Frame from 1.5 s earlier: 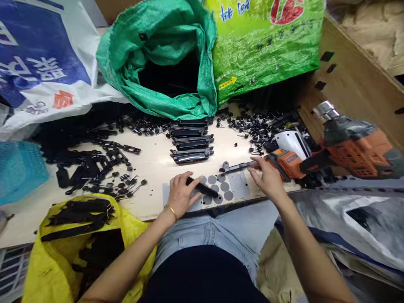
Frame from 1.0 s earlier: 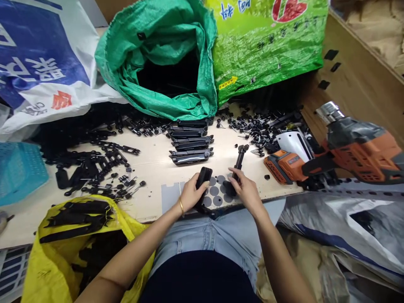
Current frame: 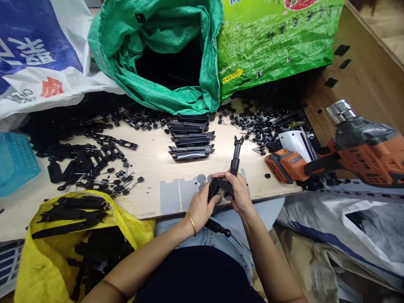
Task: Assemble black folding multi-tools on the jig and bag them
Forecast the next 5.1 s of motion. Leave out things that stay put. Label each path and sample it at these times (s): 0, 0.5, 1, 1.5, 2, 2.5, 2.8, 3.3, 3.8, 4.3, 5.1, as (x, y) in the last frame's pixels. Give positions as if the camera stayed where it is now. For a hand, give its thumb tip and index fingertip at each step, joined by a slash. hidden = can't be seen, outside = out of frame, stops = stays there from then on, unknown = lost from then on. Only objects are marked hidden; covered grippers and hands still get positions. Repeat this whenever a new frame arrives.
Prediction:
black hinged arm piece with ball end: (213, 192) (221, 197) (225, 195) (220, 195) (202, 180) (205, 180) (203, 176) (191, 171) (191, 171) (189, 172) (193, 174)
black forked bar: (235, 162) (244, 166) (254, 171) (246, 169) (226, 176) (230, 175) (228, 180) (222, 180) (222, 180) (222, 182) (228, 178)
small black-headed screw: hidden hidden hidden hidden hidden hidden hidden (244, 133) (215, 164) hidden hidden
small black-headed screw: hidden hidden hidden hidden hidden hidden hidden hidden (153, 141) (170, 167) hidden
left hand: (217, 195)/(216, 184) (222, 202)/(220, 187) (221, 203)/(224, 191) (212, 202)/(216, 190) (197, 178)/(202, 172) (198, 177)/(203, 176) (198, 172)/(205, 169) (153, 132)/(157, 122) (152, 142)/(155, 138) (165, 166)/(173, 164) (176, 175)/(178, 170)
right hand: (226, 171)/(216, 175) (231, 173)/(227, 180) (233, 173)/(236, 184) (226, 173)/(229, 184) (216, 187)/(219, 188) (210, 183)/(207, 173) (237, 151)/(236, 142) (244, 131)/(245, 127) (215, 165)/(218, 163) (208, 175)/(203, 168) (213, 181)/(208, 167)

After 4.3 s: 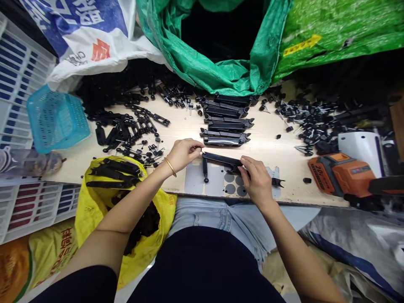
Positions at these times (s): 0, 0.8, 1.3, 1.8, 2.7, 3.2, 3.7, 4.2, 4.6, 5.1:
black hinged arm piece with ball end: (220, 160) (221, 162) (221, 157) (212, 156) (213, 155) (228, 168) (242, 193) (235, 205) (237, 205) (238, 200)
black forked bar: (259, 178) (263, 176) (262, 173) (257, 171) (257, 171) (268, 173) (289, 172) (291, 181) (304, 182) (296, 174)
left hand: (197, 150)/(204, 149) (205, 160)/(207, 155) (208, 171)/(204, 152) (206, 171)/(201, 152) (205, 174)/(200, 158) (228, 171)/(229, 167) (251, 200)/(248, 191) (261, 189)/(254, 198) (263, 190)/(262, 189) (265, 187)/(266, 184)
right hand: (242, 168)/(237, 159) (242, 174)/(241, 159) (244, 173)/(238, 158) (215, 164)/(204, 148) (217, 164)/(203, 151) (263, 192)/(260, 184) (273, 172)/(262, 181) (271, 181)/(257, 185) (280, 181)/(262, 186) (274, 172)/(262, 184)

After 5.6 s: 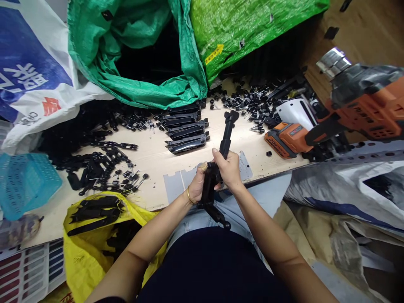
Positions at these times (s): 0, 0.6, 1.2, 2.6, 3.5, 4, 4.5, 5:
black hinged arm piece with ball end: (209, 187) (218, 166) (199, 174) (217, 168) (185, 156) stops
black forked bar: (226, 141) (246, 136) (236, 164) (230, 164) hidden hidden hidden hidden
orange cordless impact driver: (336, 118) (336, 118) (336, 118) (336, 118) (295, 109) (230, 100) (228, 95) (226, 94)
left hand: (206, 159)/(217, 169) (230, 202)/(221, 160) (210, 184)/(201, 166) (221, 172)/(215, 145) (207, 117)/(188, 102) (205, 115)/(192, 108) stops
right hand: (214, 148)/(215, 160) (237, 135)/(229, 146) (231, 177)/(228, 169) (235, 156)/(232, 152) (251, 99)/(259, 102) (170, 82)/(178, 86) (178, 98)/(181, 97) (175, 100)/(171, 103)

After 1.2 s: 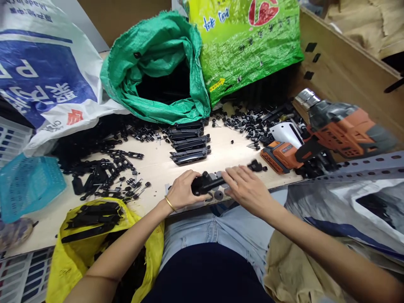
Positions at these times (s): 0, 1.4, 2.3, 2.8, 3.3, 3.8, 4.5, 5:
black hinged arm piece with ball end: (199, 184) (216, 178) (188, 166) stops
orange cordless impact driver: (319, 141) (319, 141) (251, 114) (186, 103) (185, 104) (183, 103) (177, 116) hidden
left hand: (209, 194)/(201, 176) (220, 181)/(216, 157) (209, 134)/(193, 120) (207, 132)/(196, 125) (208, 134)/(195, 126) (208, 134)/(195, 127) (209, 135)/(203, 135) (214, 147)/(208, 146)
right hand: (229, 187)/(226, 179) (232, 168)/(230, 165) (246, 121)/(252, 124) (180, 104)/(186, 108) (185, 116)/(188, 116) (183, 118)/(179, 120) (179, 132)/(178, 131) unknown

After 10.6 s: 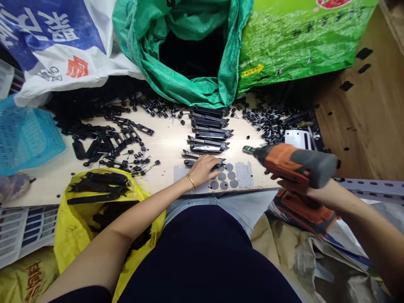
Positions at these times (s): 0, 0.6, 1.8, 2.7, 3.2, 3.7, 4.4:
black hinged arm piece with ball end: (201, 164) (207, 164) (204, 166) (206, 191) (220, 176) (196, 182) (199, 154)
orange cordless impact driver: hidden (356, 169) (338, 165) (324, 164) stops
left hand: (221, 170)/(220, 162) (220, 168)/(222, 167) (217, 165)/(219, 166) (216, 180)/(212, 174) (226, 185)/(220, 165) (212, 175)/(206, 168) (208, 148)/(203, 145)

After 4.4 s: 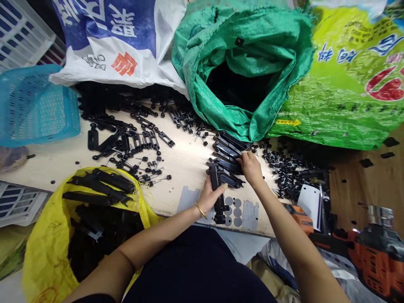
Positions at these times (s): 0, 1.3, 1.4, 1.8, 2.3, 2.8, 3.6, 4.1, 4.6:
bunch of assembled black folding tools: (229, 158) (238, 179) (241, 182) (152, 212) (107, 232) (107, 232) hidden hidden hidden
handful of black plastic parts: hidden hidden hidden hidden hidden hidden (220, 86) (219, 82) (240, 134)
yellow woven sack: (88, 231) (88, 231) (88, 231) (88, 231) (92, 245) (86, 254) (138, 146) stops
left hand: (225, 184)/(219, 177) (224, 182)/(222, 170) (227, 184)/(226, 172) (128, 249)/(129, 226) (134, 241)/(123, 235) (139, 262)/(138, 261) (190, 165)/(195, 158) (195, 169)/(201, 162) (183, 163)/(187, 155)
right hand: (239, 157)/(239, 160) (242, 184)/(237, 174) (241, 188)/(237, 176) (151, 247)/(157, 209) (134, 246)/(133, 225) (155, 239)/(159, 232) (219, 102)/(217, 82) (219, 96)/(215, 86) (233, 145)/(237, 126)

